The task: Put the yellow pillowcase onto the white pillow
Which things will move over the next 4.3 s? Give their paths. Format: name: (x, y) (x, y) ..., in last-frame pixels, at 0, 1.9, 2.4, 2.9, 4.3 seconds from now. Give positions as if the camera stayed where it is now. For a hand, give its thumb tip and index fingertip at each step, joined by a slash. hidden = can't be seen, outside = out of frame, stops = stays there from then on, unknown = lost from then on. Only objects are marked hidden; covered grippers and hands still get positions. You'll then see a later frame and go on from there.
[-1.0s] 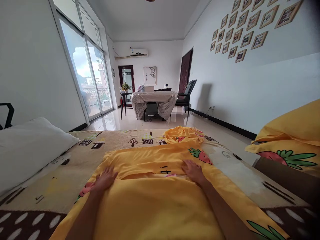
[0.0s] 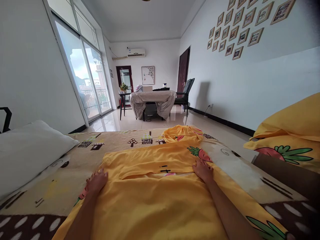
yellow carrot-print pillowcase: (154, 190) (158, 197) (158, 205) (160, 220) (155, 201)
right hand: (195, 165)/(194, 162) outside/(242, 235) unknown

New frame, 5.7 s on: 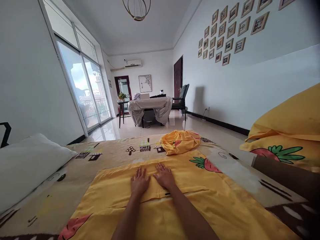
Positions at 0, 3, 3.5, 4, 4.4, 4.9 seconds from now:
right hand: (154, 174)/(156, 165) (191, 237)/(180, 210) outside/(137, 224) (215, 203)/(209, 191) (156, 178)/(156, 171) (195, 162)/(196, 156)

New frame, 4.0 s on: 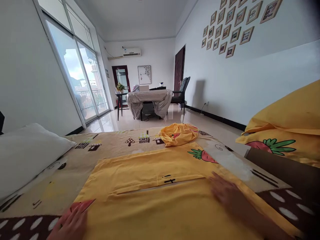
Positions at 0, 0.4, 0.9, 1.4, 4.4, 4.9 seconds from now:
white pillow: (26, 155) (26, 155) (26, 155) (26, 155) (16, 157) (165, 136)
left hand: (86, 219)/(97, 204) (142, 165)/(141, 159) (102, 166)/(101, 160) (140, 168)/(140, 161) unknown
right hand: (209, 188)/(204, 178) (155, 166)/(155, 160) (192, 153)/(194, 148) (160, 165)/(161, 159) (153, 188)/(175, 145) (255, 149)/(256, 120)

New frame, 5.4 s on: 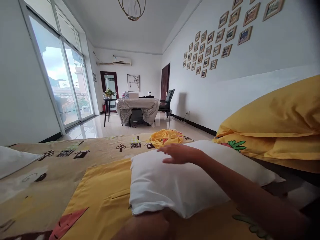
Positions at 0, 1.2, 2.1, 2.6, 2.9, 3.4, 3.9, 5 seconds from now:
white pillow: (187, 180) (189, 171) (214, 179) (215, 195) (220, 204) (217, 172) (201, 172) (199, 171)
left hand: (178, 238)/outside (146, 192)/(146, 178) (133, 198)/(134, 199) (133, 179)/(128, 191) (148, 212)/(154, 183) (142, 181)/(146, 180) (157, 234)/(158, 183) (156, 185)/(155, 189)
right hand: (164, 161)/(157, 152) (141, 156)/(142, 154) (144, 210)/(154, 202) outside unknown

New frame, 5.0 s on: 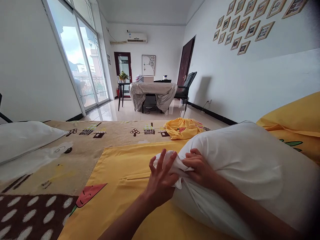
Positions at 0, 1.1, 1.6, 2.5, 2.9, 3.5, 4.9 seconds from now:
yellow carrot-print pillowcase: (136, 190) (136, 190) (136, 190) (136, 190) (151, 207) (149, 202) (150, 208)
left hand: (175, 178)/(174, 182) (166, 173)/(166, 175) (156, 165)/(153, 173) (149, 178)/(153, 174) (150, 172)/(153, 170) (145, 172)/(148, 171) (146, 177)/(152, 173)
right hand: (184, 168)/(189, 174) (175, 186)/(165, 165) (168, 176)/(167, 173) (175, 153)/(180, 157) (167, 159)/(172, 162) (168, 155)/(173, 158) (178, 149)/(184, 153)

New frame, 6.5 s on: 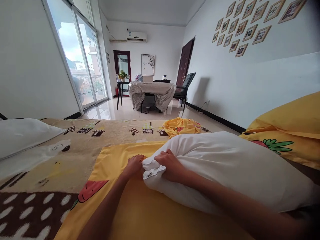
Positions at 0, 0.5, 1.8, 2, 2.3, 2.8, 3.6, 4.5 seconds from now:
yellow carrot-print pillowcase: (150, 201) (152, 202) (151, 205) stops

